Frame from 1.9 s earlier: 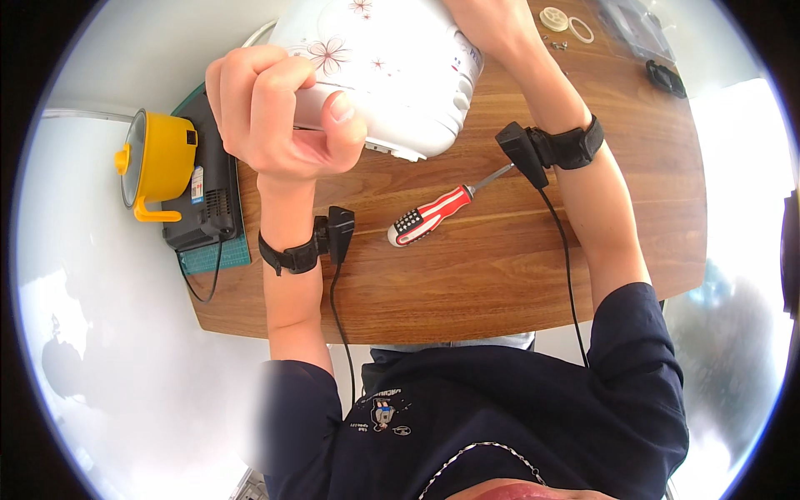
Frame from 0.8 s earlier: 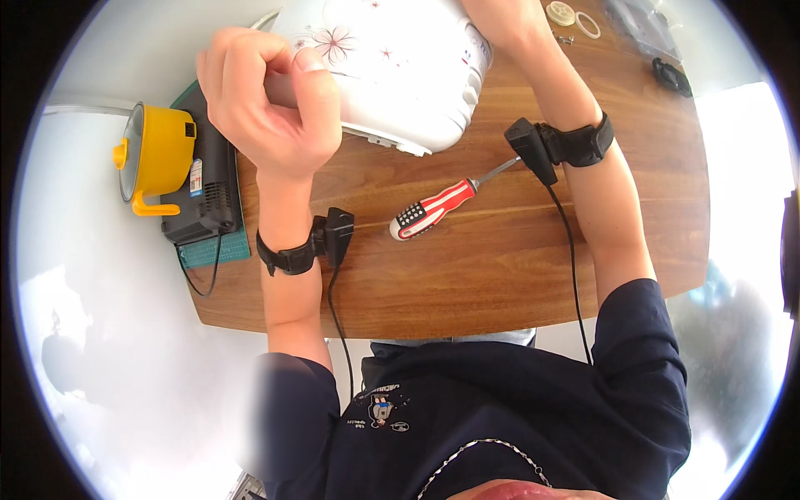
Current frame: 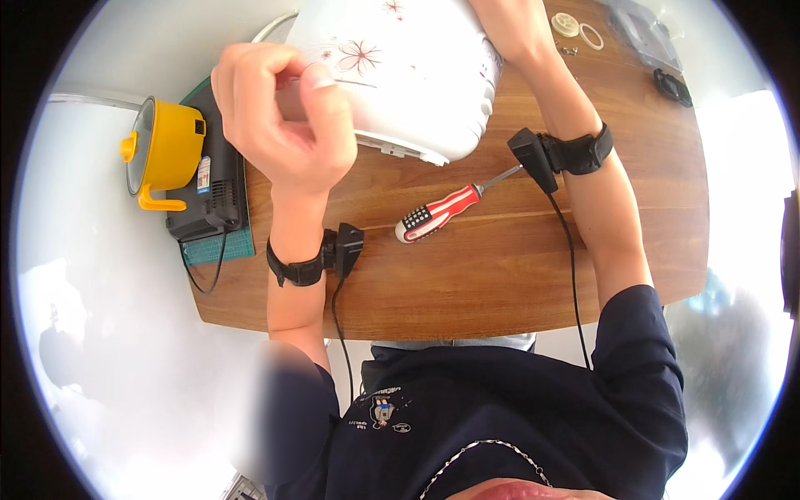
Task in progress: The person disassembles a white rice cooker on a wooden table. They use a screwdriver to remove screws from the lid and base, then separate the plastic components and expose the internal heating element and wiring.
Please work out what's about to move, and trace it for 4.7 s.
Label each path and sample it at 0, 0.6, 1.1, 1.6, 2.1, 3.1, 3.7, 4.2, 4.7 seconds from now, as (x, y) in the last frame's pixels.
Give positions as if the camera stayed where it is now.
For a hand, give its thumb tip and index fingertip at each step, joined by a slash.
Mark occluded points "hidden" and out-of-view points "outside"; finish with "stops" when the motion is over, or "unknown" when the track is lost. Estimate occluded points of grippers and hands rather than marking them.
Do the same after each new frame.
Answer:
white floral rice cooker body: (402, 62) (399, 67) (407, 66) (399, 51) (400, 61) (410, 63) (429, 46) (439, 55) (435, 56)
round white vented base cover: (385, 130) (379, 127) (390, 127) (376, 122) (378, 126) (390, 129) (402, 114) (404, 127) (406, 132)
left hand: (311, 72)/(303, 73) (303, 77)/(289, 87) (313, 76)/(301, 81) (347, 126)/(275, 84) (345, 122)/(274, 93) (330, 126)/(283, 95) (341, 96)/(295, 71) (387, 106)/(317, 51) (414, 124)/(325, 58)

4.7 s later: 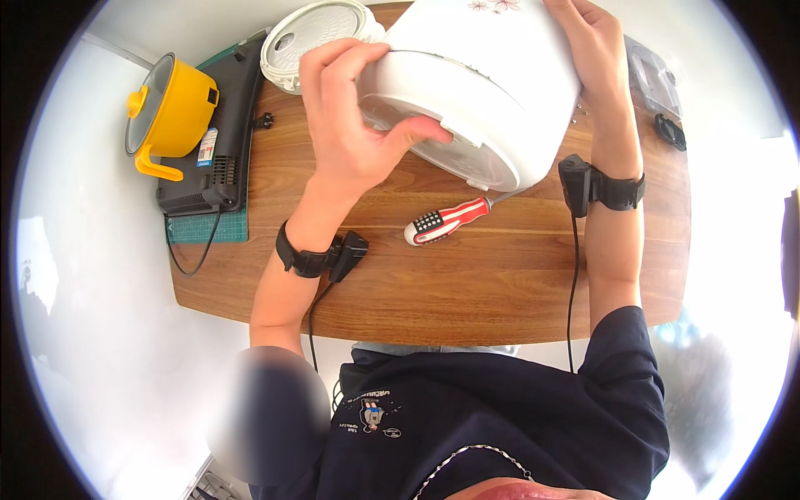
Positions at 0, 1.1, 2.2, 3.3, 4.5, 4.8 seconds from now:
white floral rice cooker body: (481, 69) (462, 58) (476, 57) (443, 46) (434, 44) (433, 38)
round white vented base cover: (440, 135) (441, 128) (463, 143) (431, 123) (413, 129) (408, 129)
left hand: (450, 128)/(387, 45) (443, 134)/(365, 45) (435, 64)/(426, 68) (270, 26)/(275, 26) unknown
right hand: outside/(534, 11) outside/(528, 5) outside/(532, 15) outside/(530, 24) outside/(500, 8) outside

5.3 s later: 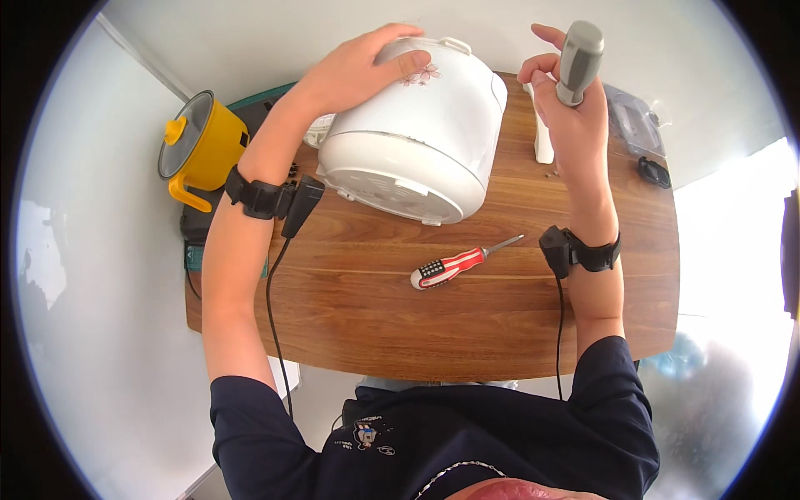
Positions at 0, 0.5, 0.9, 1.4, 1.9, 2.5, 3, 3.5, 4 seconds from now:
white floral rice cooker body: (419, 115) (444, 120) (456, 121) (460, 110) (450, 116) (447, 122) (448, 123) (446, 122) (453, 114)
round white vented base cover: (394, 185) (455, 190) (481, 184) (497, 176) (501, 177) (500, 174) (479, 172) (493, 168) (496, 164)
gray-handled screwdriver: (579, 62) (598, 57) (675, 118) (652, 91) (635, 80) (495, 87) (500, 87) (648, 210) (597, 142)
left hand: (429, 58)/(420, 32) (450, 59)/(436, 36) (439, 78)/(455, 41) (487, 151)/(512, 113) (507, 161)/(527, 119) (514, 169)/(518, 106) (513, 168)/(512, 106) (517, 165)/(523, 99) (520, 172)/(526, 106)
right hand: (536, 78)/(530, 37) (587, 57)/(568, 32) (699, 119)/(677, 74) (710, 102)/(659, 28) (679, 83)/(627, 17) outside outside (694, 201)/(643, 205) (616, 104)/(590, 116)

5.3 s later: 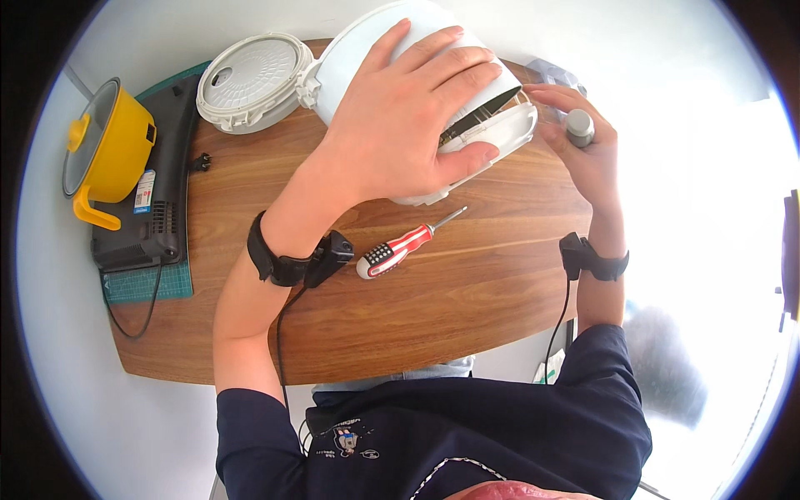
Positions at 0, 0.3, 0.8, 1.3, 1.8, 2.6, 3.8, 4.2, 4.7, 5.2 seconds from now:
round white vented base cover: (485, 147) (482, 157) (485, 210) (504, 216) (546, 205) (605, 23) (254, 43) (250, 61) (256, 62) (245, 65)
gray-handled screwdriver: (579, 127) (564, 140) (593, 230) (591, 268) (655, 265) (710, 90) (612, 44) (608, 62) (602, 71) (596, 85)
left hand: (484, 145)/(496, 73) (487, 156)/(495, 68) (476, 158)/(481, 59) (466, 149)/(479, 62) (466, 145)/(465, 56) (397, 13)/outside (228, 76)/(225, 54) (238, 105)/(234, 85) (244, 87)/(232, 59) (422, 107)/(416, 15)
right hand: (536, 123)/(534, 96) (520, 147)/(519, 115) (540, 247)/(554, 209) (548, 272)/(565, 251) (608, 265)/(626, 245) (681, 48)/(680, 41) (580, 15)/(570, 1) (583, 34)/(570, 22) (577, 45)/(564, 32) (627, 75)/(567, 42)

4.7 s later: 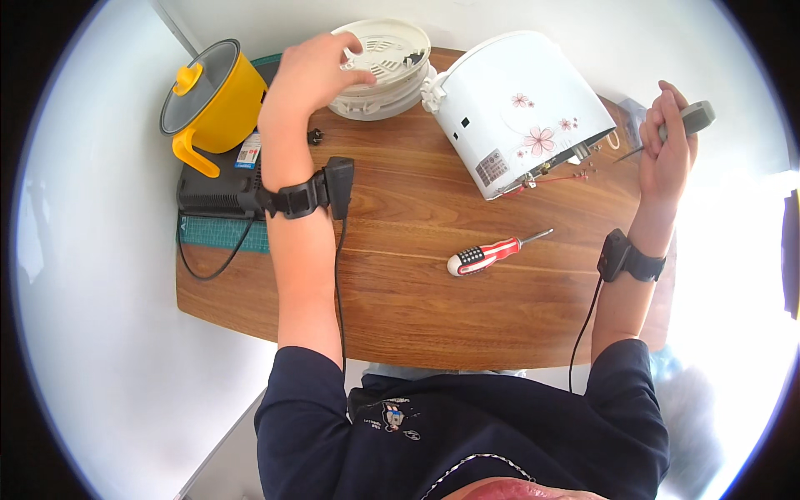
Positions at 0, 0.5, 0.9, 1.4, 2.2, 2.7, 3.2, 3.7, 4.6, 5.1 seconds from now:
gray-handled screwdriver: (685, 122) (679, 135) (615, 190) hidden hidden hidden hidden hidden hidden hidden
American flag screwdriver: (489, 255) (489, 255) (489, 255) (489, 255) (489, 255) (489, 255) (489, 255) (480, 261) (523, 261) (691, 173)
left hand: (367, 76)/(355, 48) (544, 132)/(545, 52) (585, 245)/(601, 133) outside (283, 24)/(283, 10) (282, 25)/(282, 24) (298, 38)/(299, 34) (303, 44)/(308, 41) (487, 37)/outside (543, 191)/(559, 87)
right hand: (666, 95)/(656, 80) (705, 130)/(658, 91) (600, 210)/(611, 158) (649, 151)/(703, 130) (631, 154)/(632, 139) (562, 210)/(560, 198) (474, 268)/(472, 254) (467, 283)/(449, 256) (510, 295)/(516, 231) (730, 189)/(744, 154)

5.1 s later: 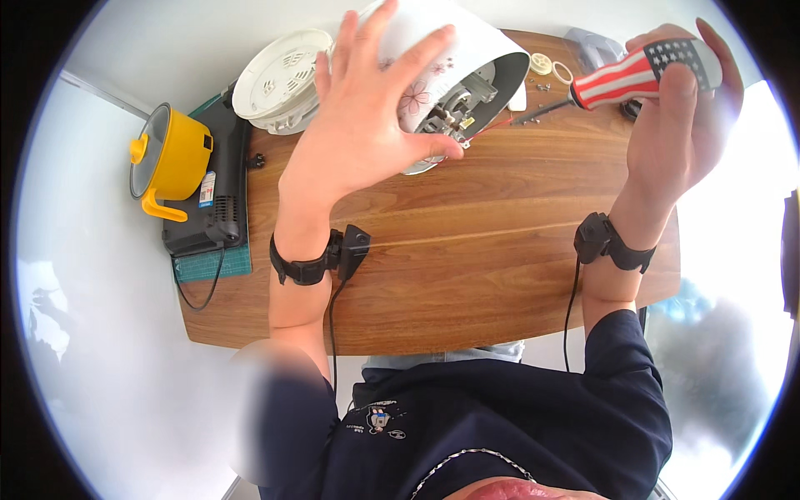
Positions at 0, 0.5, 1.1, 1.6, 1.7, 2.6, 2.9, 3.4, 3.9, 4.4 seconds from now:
white floral rice cooker body: (438, 72) (434, 76) (441, 102) (435, 148) (434, 150) (442, 149) (439, 154) (445, 146) (445, 153) (449, 151)
American flag screwdriver: (635, 75) (633, 63) (669, 81) (665, 86) (654, 84) (565, 36) (568, 56) (529, 61) stops
left hand: (461, 150)/(441, 36) (404, 97)/(413, 23) (371, 44)/(375, 14) (395, 71)/(389, 76) (391, 76)/(386, 81) (373, 76)/(390, 39) (370, 82)/(400, 51) (377, 70)/(405, 47) (370, 87)/(399, 47) (384, 76)/(409, 50)
right hand: (684, 74)/(693, 28) (679, 47)/(692, 13) (721, 88)/(721, 59) (726, 95)/(710, 53) (715, 87)/(701, 45) unknown

